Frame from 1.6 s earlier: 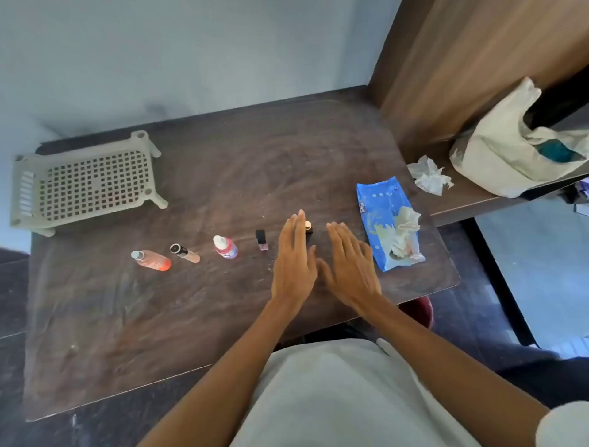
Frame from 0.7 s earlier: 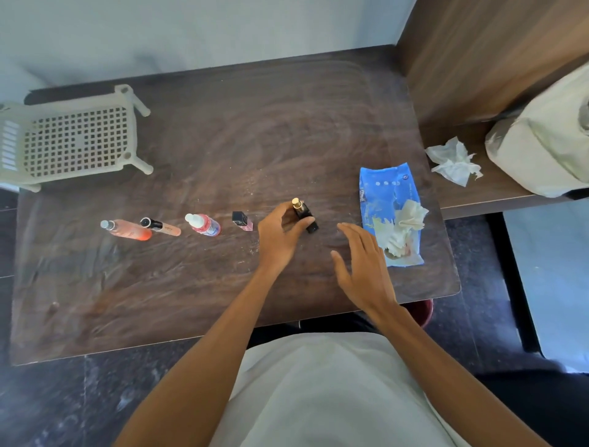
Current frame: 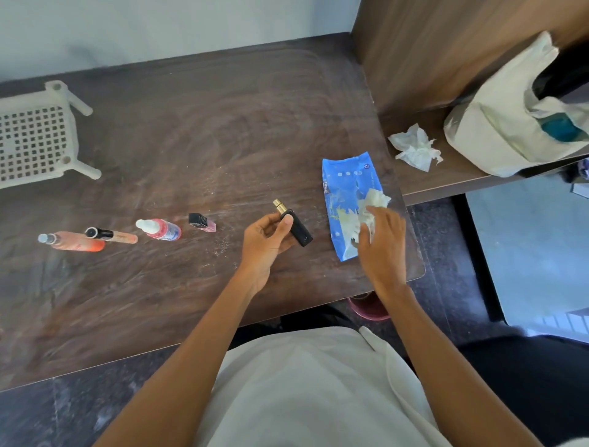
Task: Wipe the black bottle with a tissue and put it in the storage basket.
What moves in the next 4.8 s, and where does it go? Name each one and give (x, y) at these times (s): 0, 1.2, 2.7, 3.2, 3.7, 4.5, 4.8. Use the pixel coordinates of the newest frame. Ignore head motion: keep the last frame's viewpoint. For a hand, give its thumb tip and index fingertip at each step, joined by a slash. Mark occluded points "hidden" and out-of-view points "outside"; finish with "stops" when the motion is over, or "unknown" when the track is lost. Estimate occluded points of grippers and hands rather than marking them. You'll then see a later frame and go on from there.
black bottle with gold nozzle: (295, 226) (300, 226) (276, 230) (269, 222) (266, 218) (264, 227) (269, 232)
small white tissue: (375, 201) (383, 210) (283, 227) (277, 225) (277, 223) (278, 231) (264, 205)
left hand: (289, 219)/(291, 217) (295, 220)/(298, 219) (273, 217)/(278, 216) (264, 209)/(272, 211) (257, 207)/(269, 205) (258, 217)/(268, 207) (261, 215)/(277, 211)
right hand: (364, 227)/(367, 210) (384, 211)/(387, 203) (290, 237)/(285, 222) (282, 235)/(278, 220) (280, 228)/(279, 215) (287, 244)/(280, 230) (274, 216)/(266, 207)

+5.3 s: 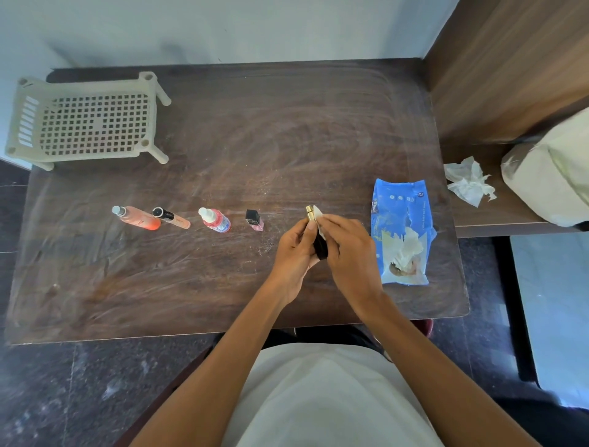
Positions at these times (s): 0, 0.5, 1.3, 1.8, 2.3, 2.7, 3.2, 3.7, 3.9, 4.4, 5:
black bottle with gold nozzle: (318, 239) (318, 228) (316, 228) (310, 227) (308, 228) (308, 235) (307, 232) (308, 236) (311, 239) (311, 216) (314, 218)
small white tissue: (318, 216) (333, 239) (326, 229) (319, 242) (314, 230) (318, 241) (315, 234) (312, 244) (316, 216) (336, 233) (336, 221)
left hand: (312, 223)/(328, 221) (306, 218)/(322, 217) (309, 216)/(327, 215) (301, 215)/(321, 217) (295, 217)/(316, 217) (304, 224)/(318, 219) (299, 221)/(319, 222) (299, 227)/(322, 230) (304, 223)/(325, 226) (302, 205)/(316, 207) (309, 210)/(324, 212)
right hand: (329, 232)/(322, 218) (338, 242)/(335, 228) (333, 238)/(329, 222) (326, 253)/(320, 235) (322, 240)/(316, 225) (319, 243)/(316, 232) (319, 243)/(315, 229) (316, 254)/(310, 239) (321, 227)/(315, 217) (342, 234)/(341, 217) (338, 225)/(339, 208)

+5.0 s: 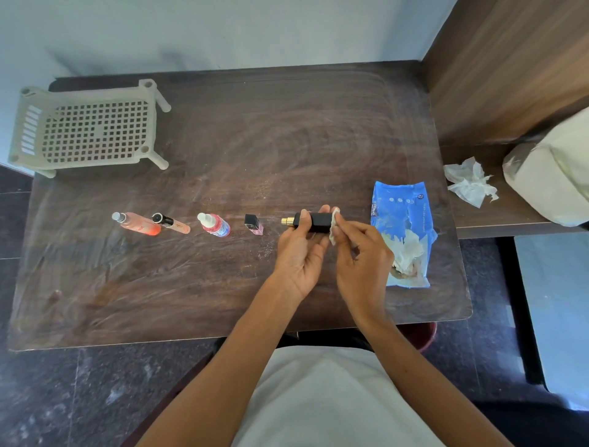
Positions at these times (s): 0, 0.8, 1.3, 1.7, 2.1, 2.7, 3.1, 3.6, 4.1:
black bottle with gold nozzle: (313, 221) (311, 214) (310, 219) (309, 218) (316, 217) (326, 226) (319, 244) (315, 222) (327, 237)
small white tissue: (334, 225) (331, 233) (327, 224) (334, 224) (335, 241) (340, 208) (339, 226) (339, 214) (337, 221)
left hand: (308, 214)/(322, 215) (308, 206)/(317, 205) (311, 212)/(318, 209) (307, 210)/(313, 207) (312, 209)/(317, 204) (325, 220)/(335, 207) (322, 226)/(339, 227) (328, 224)/(317, 212) (327, 243)/(327, 215)
right hand: (336, 228)/(337, 211) (336, 227)/(332, 217) (335, 233)/(328, 215) (336, 226)/(333, 211) (335, 238)/(329, 226) (349, 207)/(344, 191) (337, 224)/(322, 216) (337, 202)/(328, 205) (353, 220)/(329, 220)

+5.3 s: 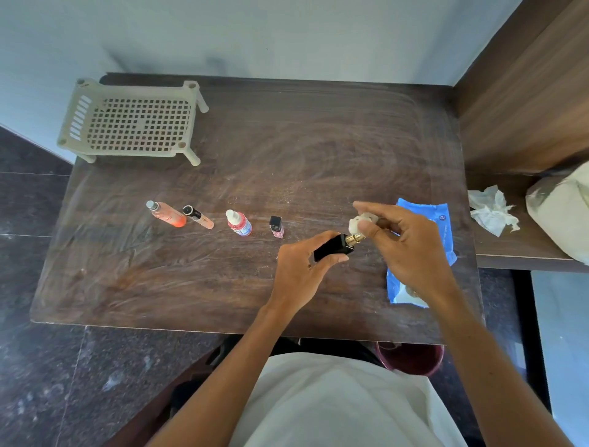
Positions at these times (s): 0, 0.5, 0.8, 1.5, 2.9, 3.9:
black bottle with gold nozzle: (334, 247) (338, 249) (329, 238) (342, 233) (329, 221) (312, 199)
small white tissue: (362, 224) (354, 252) (353, 230) (356, 224) (342, 219) (346, 216)
left hand: (344, 252)/(340, 229) (340, 255)/(336, 237) (336, 243)/(336, 222) (351, 238)/(343, 218) (329, 225)/(326, 206) (318, 207)/(308, 189)
right hand: (362, 220)/(356, 205) (350, 245)/(343, 246) (354, 221)/(346, 221) (360, 213)/(357, 208) (347, 211)/(334, 201) (353, 218)/(344, 207)

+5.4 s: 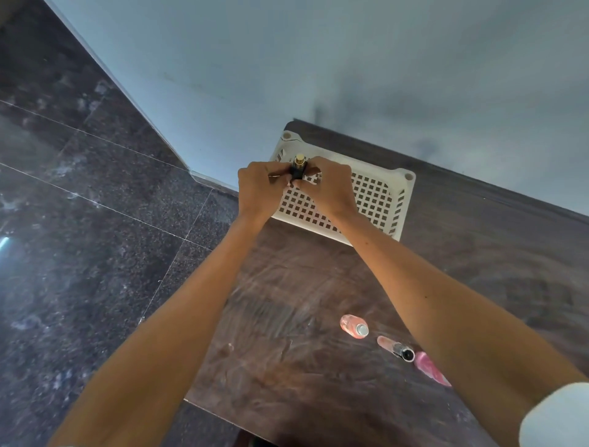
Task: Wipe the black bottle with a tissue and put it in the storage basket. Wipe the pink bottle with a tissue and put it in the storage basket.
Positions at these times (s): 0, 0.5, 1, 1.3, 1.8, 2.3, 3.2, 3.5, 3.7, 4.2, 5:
black bottle with gold nozzle: (298, 170) (286, 177) stops
small white tissue: (311, 175) (299, 181) (439, 248) outside (588, 444) outside outside outside outside outside outside
pink lip gloss bottle with black cap: (488, 394) (488, 394) (488, 394) (488, 394) (488, 394) (574, 422) outside outside (587, 428) (581, 434) (585, 440)
left hand: (284, 177)/(289, 165) (277, 183)/(279, 172) (359, 239)/(359, 227) (538, 378)/(547, 350) (498, 415)/(510, 373) (587, 424)/(559, 394) outside outside outside (579, 422)/(586, 415) (584, 425)/outside
right hand: (297, 182)/(302, 171) (286, 195)/(295, 173) (447, 249)/(435, 241) outside outside/(588, 435) outside outside outside outside outside outside

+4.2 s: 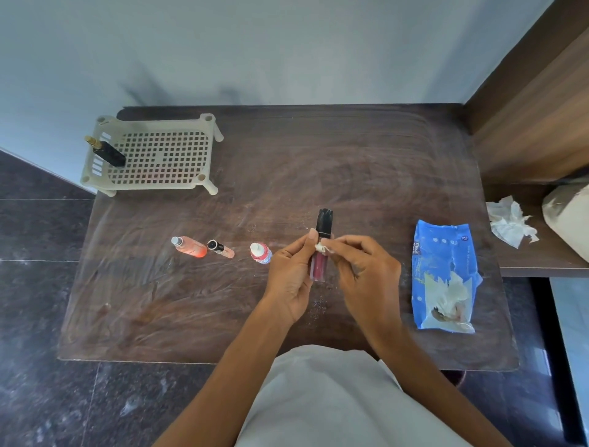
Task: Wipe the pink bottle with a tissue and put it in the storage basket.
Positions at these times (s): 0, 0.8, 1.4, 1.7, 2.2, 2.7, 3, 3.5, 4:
small white tissue: (322, 248) (321, 258) (320, 277) (331, 228) (316, 281) (325, 225) (323, 232) (309, 288) (319, 232)
pink lip gloss bottle with black cap: (321, 245) (323, 247) (328, 251) (329, 261) (320, 247) (321, 258) (318, 261) (313, 264) (318, 269)
left hand: (314, 236)/(325, 232) (317, 237)/(329, 236) (322, 241)/(332, 240) (324, 248)/(333, 246) (312, 239)/(323, 237) (319, 246)/(325, 242) (317, 246)/(328, 241) (306, 249)/(318, 248) (315, 252)/(324, 248)
right hand: (329, 253)/(329, 238) (329, 264)/(329, 249) (328, 282)/(327, 266) (340, 231)/(337, 221) (326, 285)/(323, 270) (334, 225)/(328, 218) (331, 233)/(328, 223) (322, 288)/(313, 277) (329, 233)/(324, 225)

